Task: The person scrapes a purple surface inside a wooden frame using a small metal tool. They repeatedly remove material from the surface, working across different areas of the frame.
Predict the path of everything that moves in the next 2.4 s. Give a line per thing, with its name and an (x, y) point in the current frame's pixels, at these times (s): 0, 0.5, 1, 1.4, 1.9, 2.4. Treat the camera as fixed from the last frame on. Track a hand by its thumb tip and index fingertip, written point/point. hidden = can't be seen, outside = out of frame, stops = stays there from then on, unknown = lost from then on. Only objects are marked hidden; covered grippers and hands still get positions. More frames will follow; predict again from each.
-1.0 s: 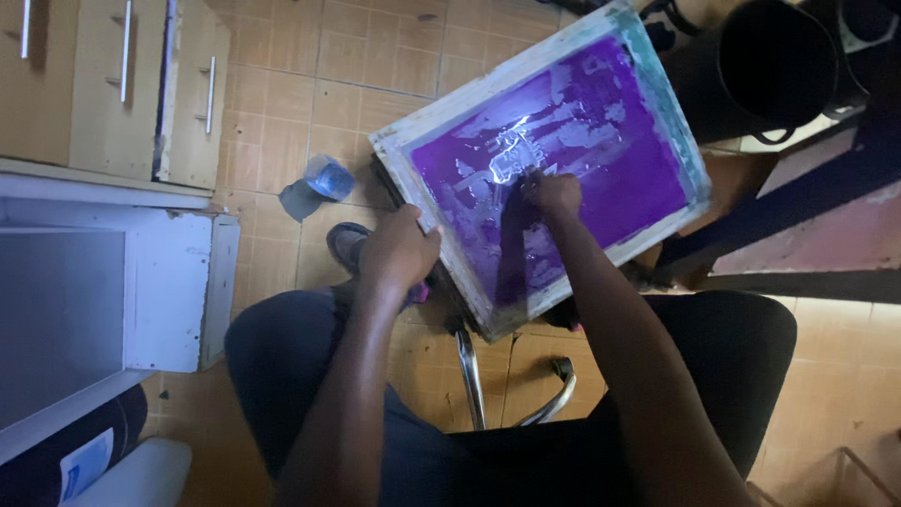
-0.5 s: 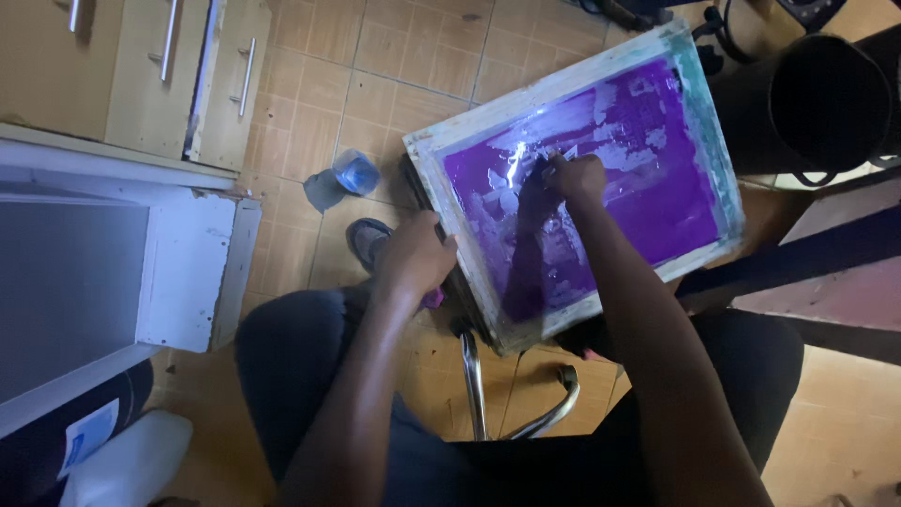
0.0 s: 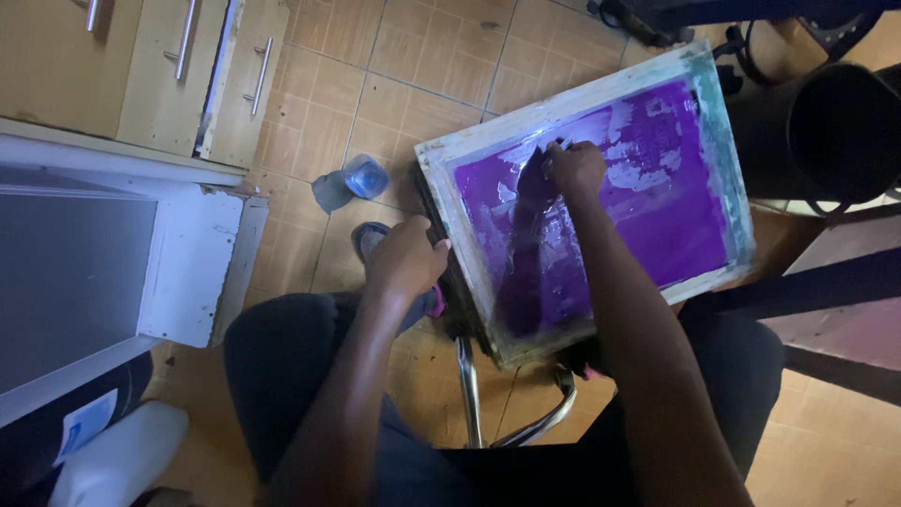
small metal scraper tool: (553, 148) (531, 141) (487, 147) (458, 175) (464, 218) hidden
left hand: (444, 239)/(425, 225) (439, 240)/(419, 228) (431, 243)/(411, 230) (437, 238)/(420, 224) (469, 248)/(444, 233) (534, 255)/(511, 236)
right hand: (546, 149)/(561, 155) (530, 146)/(538, 149) (487, 157)/(497, 155) (461, 186)/(461, 180) (468, 230)/(467, 226) (510, 258)/(509, 235)

